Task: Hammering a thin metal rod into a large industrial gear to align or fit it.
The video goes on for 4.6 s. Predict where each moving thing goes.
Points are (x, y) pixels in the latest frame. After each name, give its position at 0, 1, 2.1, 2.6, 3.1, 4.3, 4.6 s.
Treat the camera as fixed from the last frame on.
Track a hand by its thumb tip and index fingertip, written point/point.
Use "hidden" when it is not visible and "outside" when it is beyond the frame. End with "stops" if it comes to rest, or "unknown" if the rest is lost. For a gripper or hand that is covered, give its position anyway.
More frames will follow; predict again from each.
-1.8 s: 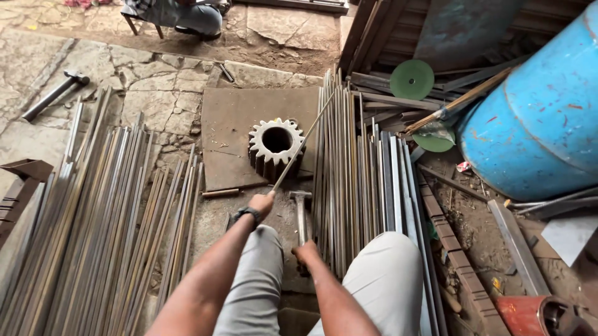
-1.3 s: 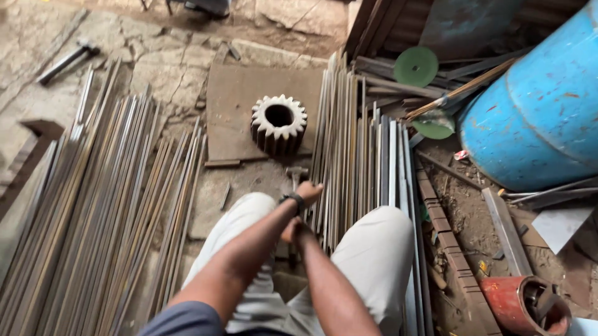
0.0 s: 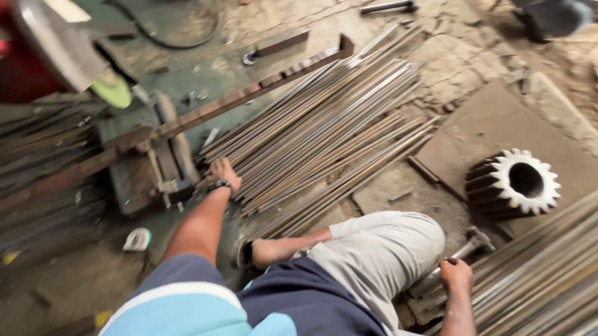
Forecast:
steel-handled hammer: (461, 254) (472, 263) (474, 262) (465, 262) (475, 250) hidden hidden
thin square metal rod: hidden hidden (308, 130) (320, 132) (436, 178) outside outside
left hand: (240, 178)/(222, 158) (250, 181)/(233, 173) (253, 199)/(249, 184) (265, 199)/(257, 194) (311, 222)/(307, 220) outside outside
right hand: (443, 261)/(449, 259) (452, 266)/(462, 266) (448, 271)/(455, 276) (439, 274)/(449, 279) (451, 259)/(451, 267) (514, 243)/(533, 240) (502, 242)/(521, 239)

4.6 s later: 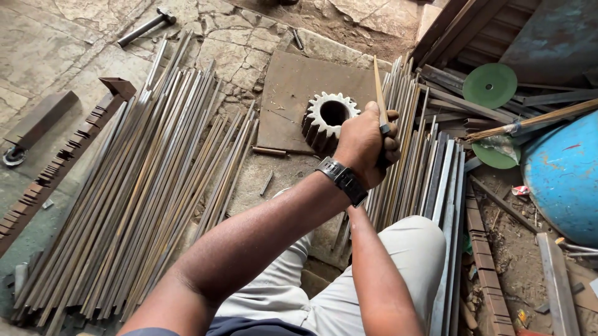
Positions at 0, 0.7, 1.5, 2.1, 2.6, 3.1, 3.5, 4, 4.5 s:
steel-handled hammer: hidden (356, 157) (347, 142) (350, 158) (350, 156) (349, 155) (348, 154) (359, 128) (350, 162)
thin square metal rod: (379, 91) (353, 96) (360, 73) (340, 105) (367, 102) (376, 87) (340, 101) (353, 79) (347, 97)
left hand: (371, 104)/(395, 114) (311, 160)/(305, 169) (326, 143)/(320, 154) (296, 173)/(299, 181) (363, 117)/(375, 133) (372, 95)/(400, 107) (311, 166)/(314, 176) (309, 146)/(306, 158) (314, 160)/(309, 167)
right hand: (334, 178)/(344, 166) (344, 183)/(354, 172) (342, 170)/(357, 165) (343, 184)/(352, 185) (336, 172)/(343, 160) (335, 178)/(342, 172) (339, 176)/(352, 170) (343, 161)/(359, 148) (340, 184)/(348, 184)

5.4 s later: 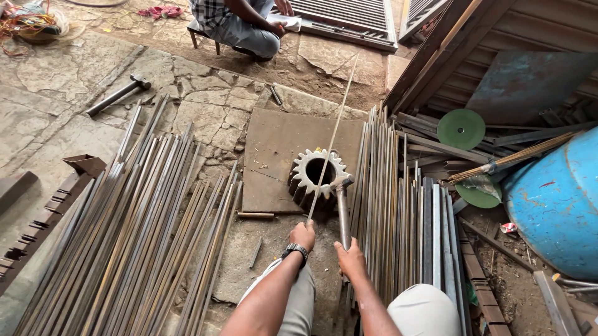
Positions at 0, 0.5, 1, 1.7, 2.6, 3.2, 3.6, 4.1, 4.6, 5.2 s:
steel-handled hammer: (343, 212) (345, 213) (344, 212) (344, 211) (343, 210) (343, 209) (352, 199) (345, 186) (347, 191) (366, 189)
thin square metal rod: (334, 137) (336, 139) (334, 139) (334, 138) (334, 135) (332, 160) (371, 194) (392, 175) (384, 188) (280, 213)
left hand: (311, 219)/(307, 228) (313, 221)/(310, 232) (310, 224)/(312, 239) (311, 224)/(313, 239) (313, 223)/(314, 239) (297, 234)/(300, 246) (359, 241)/(370, 257) (387, 196)/(420, 206) (386, 209)/(408, 225) outside
right hand: (335, 243)/(348, 238) (336, 242)/(347, 240) (335, 243)/(347, 240) (335, 241)/(344, 241) (333, 239)/(344, 239) (333, 239)/(343, 240) (335, 230)/(347, 229) (340, 231)/(351, 229) (342, 231)/(351, 230) (351, 222)/(367, 209)

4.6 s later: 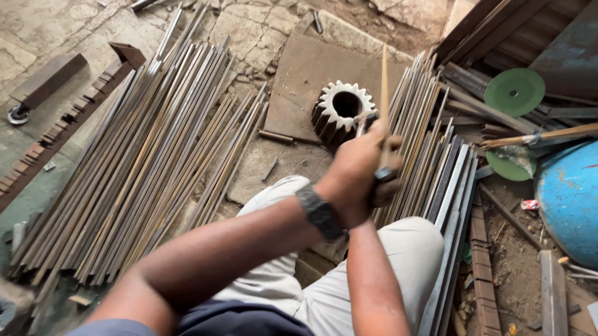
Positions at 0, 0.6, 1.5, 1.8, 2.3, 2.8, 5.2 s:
steel-handled hammer: (362, 133) (378, 128) (354, 149) (354, 151) (356, 147) (352, 146) (312, 203)
thin square metal rod: (384, 103) (293, 145) (295, 153) (315, 170) (363, 183) (365, 177) hidden
left hand: (381, 123)/(400, 144) (188, 249)/(187, 255) (182, 261)/(180, 255) (248, 271)/(279, 271) (351, 244)/(383, 273) (353, 230)/(369, 267) (150, 289)/(141, 275)
right hand: (348, 171)/(358, 172) (356, 157)/(375, 149) (344, 173)/(360, 167) (345, 174)/(360, 167) (345, 173)/(357, 168) (344, 174)/(354, 170) outside

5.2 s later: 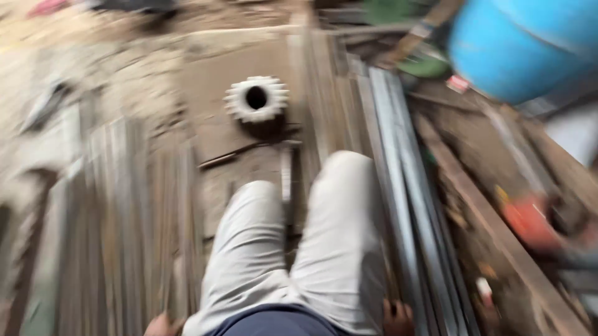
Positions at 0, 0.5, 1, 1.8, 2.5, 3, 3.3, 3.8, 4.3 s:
thin square metal rod: hidden hidden hidden (79, 285) (65, 251) (147, 182) (210, 156) (192, 106) (161, 56)
left hand: (190, 322)/(178, 316) (162, 312)/(146, 310) outside outside outside outside (193, 295)/(197, 298) (197, 184)/(214, 186) (161, 73)/(198, 69)

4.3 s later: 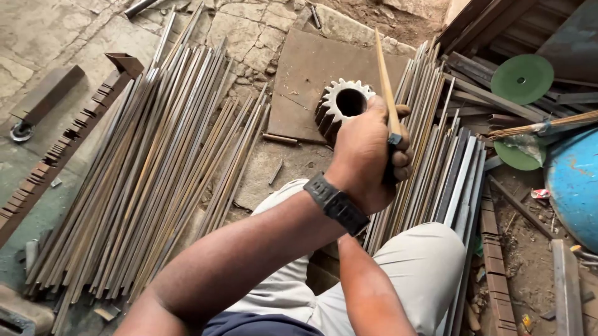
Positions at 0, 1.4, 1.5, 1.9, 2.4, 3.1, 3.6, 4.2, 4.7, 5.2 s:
steel-handled hammer: hidden (372, 135) (381, 122) (354, 123) (369, 147) (365, 158) (362, 166) (397, 102) (366, 141) (366, 115)
thin square metal rod: (385, 82) (348, 92) (350, 89) (346, 95) (348, 102) (389, 76) (377, 91) (355, 84) (350, 95) (393, 90)
left hand: (374, 97)/(409, 112) (297, 169)/(293, 183) (292, 168)/(289, 181) (281, 180)/(279, 195) (322, 157)/(322, 169) (380, 87)/(410, 98) (372, 116)/(383, 125) (305, 154)/(303, 171) (295, 174)/(290, 184) (386, 108)/(404, 127)
right hand: (320, 203)/(330, 198) (356, 170)/(377, 157) (362, 160)/(388, 147) (349, 150)/(368, 135) (358, 173)/(379, 160) (340, 177)/(350, 161) (352, 175)/(369, 163) (371, 140)/(399, 126) (358, 164)/(374, 156) (374, 162)/(368, 156)

